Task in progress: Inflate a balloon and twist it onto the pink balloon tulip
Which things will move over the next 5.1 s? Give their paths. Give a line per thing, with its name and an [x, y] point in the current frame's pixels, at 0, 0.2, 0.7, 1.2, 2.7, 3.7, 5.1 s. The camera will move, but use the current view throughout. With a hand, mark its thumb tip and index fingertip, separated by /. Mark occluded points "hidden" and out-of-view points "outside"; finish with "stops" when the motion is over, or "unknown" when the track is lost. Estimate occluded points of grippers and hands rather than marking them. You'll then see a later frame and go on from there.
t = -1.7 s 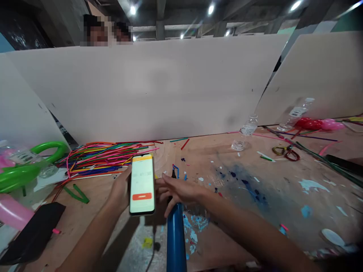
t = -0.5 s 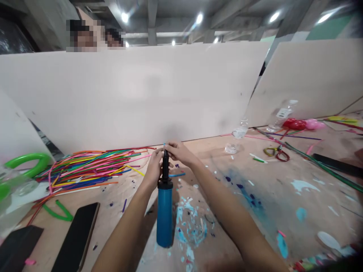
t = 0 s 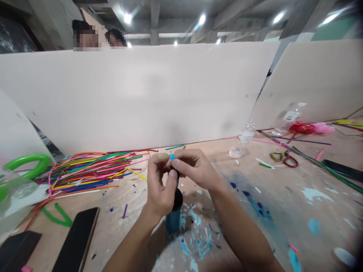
blue balloon hand pump: [174, 208] [173, 210] [171, 209] [162, 211] [168, 213] [173, 216] [171, 216]
light blue long balloon: [172, 158] [174, 164] [178, 156] [182, 182] [175, 164] [176, 169] [171, 168]
left hand: [174, 170]/[170, 160] [169, 175]/[174, 162] [166, 171]/[174, 159] [156, 160]/[166, 163] [179, 168]/[177, 163] [190, 180]/[189, 186] [184, 180]/[183, 180]
right hand: [171, 162]/[168, 169] [170, 176]/[167, 178] [168, 174]/[170, 176] [181, 160]/[184, 161] [176, 162]/[175, 157] [178, 158]/[171, 161] [170, 167]/[165, 166]

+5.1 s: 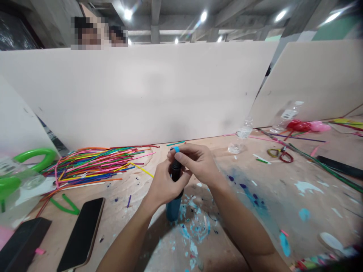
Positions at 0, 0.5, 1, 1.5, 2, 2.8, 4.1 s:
blue balloon hand pump: [174, 202] [171, 199] [169, 202] [168, 204] [170, 205] [169, 211] [170, 213]
light blue long balloon: [177, 151] [171, 155] [167, 163] [165, 165] [169, 174] [170, 179] [168, 178]
left hand: [186, 169]/[185, 169] [165, 164]/[169, 162] [160, 169]/[165, 167] [161, 174]/[166, 173] [162, 178]/[166, 178] [165, 184]/[169, 184] [155, 188]/[158, 199]
right hand: [174, 155]/[169, 155] [170, 162]/[161, 155] [166, 172]/[156, 168] [172, 172]/[166, 171] [177, 180]/[180, 183] [179, 184]/[181, 197] [179, 187]/[186, 197]

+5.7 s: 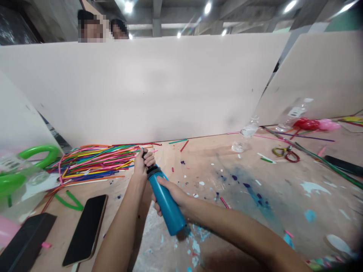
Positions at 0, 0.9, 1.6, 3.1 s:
blue balloon hand pump: [165, 199] [146, 217] [152, 172] [154, 219]
light blue long balloon: hidden hidden [113, 138] [117, 146]
left hand: [143, 148]/[144, 151] [104, 149]/[101, 155] [123, 143]/[126, 147] [132, 152]/[129, 155]
right hand: [158, 178]/[152, 197] [158, 214]/[150, 228] [159, 178]/[155, 184] [150, 203]/[143, 214]

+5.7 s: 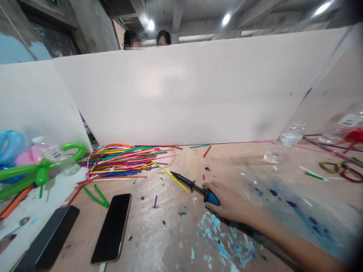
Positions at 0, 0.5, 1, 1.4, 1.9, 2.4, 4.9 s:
blue balloon hand pump: [213, 199] [215, 200] [234, 215] stops
pink balloon tulip with green stem: hidden hidden [153, 120] [207, 139] [182, 144] [189, 152] [200, 172]
right hand: [208, 204]/[202, 189] [207, 203]/[202, 190] [200, 168]/[205, 141] [199, 179]/[194, 155] [196, 174]/[192, 166] [223, 168]/[223, 156] [223, 164]/[214, 161]

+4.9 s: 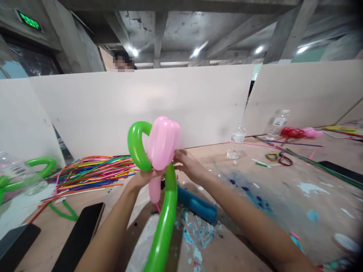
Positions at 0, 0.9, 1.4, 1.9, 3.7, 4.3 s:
pink balloon tulip with green stem: [159, 165] [163, 162] [161, 164] [156, 172] [157, 158] [156, 156]
left hand: [161, 169]/[160, 168] [169, 167]/[168, 170] [160, 171]/[164, 177] [161, 184]/[158, 181] [162, 160]/[162, 160] [159, 156]/[152, 148]
right hand: [172, 154]/[170, 156] [168, 163]/[170, 167] [176, 152]/[167, 172] [172, 166]/[169, 179] [158, 169]/[161, 160] [162, 161]/[163, 154]

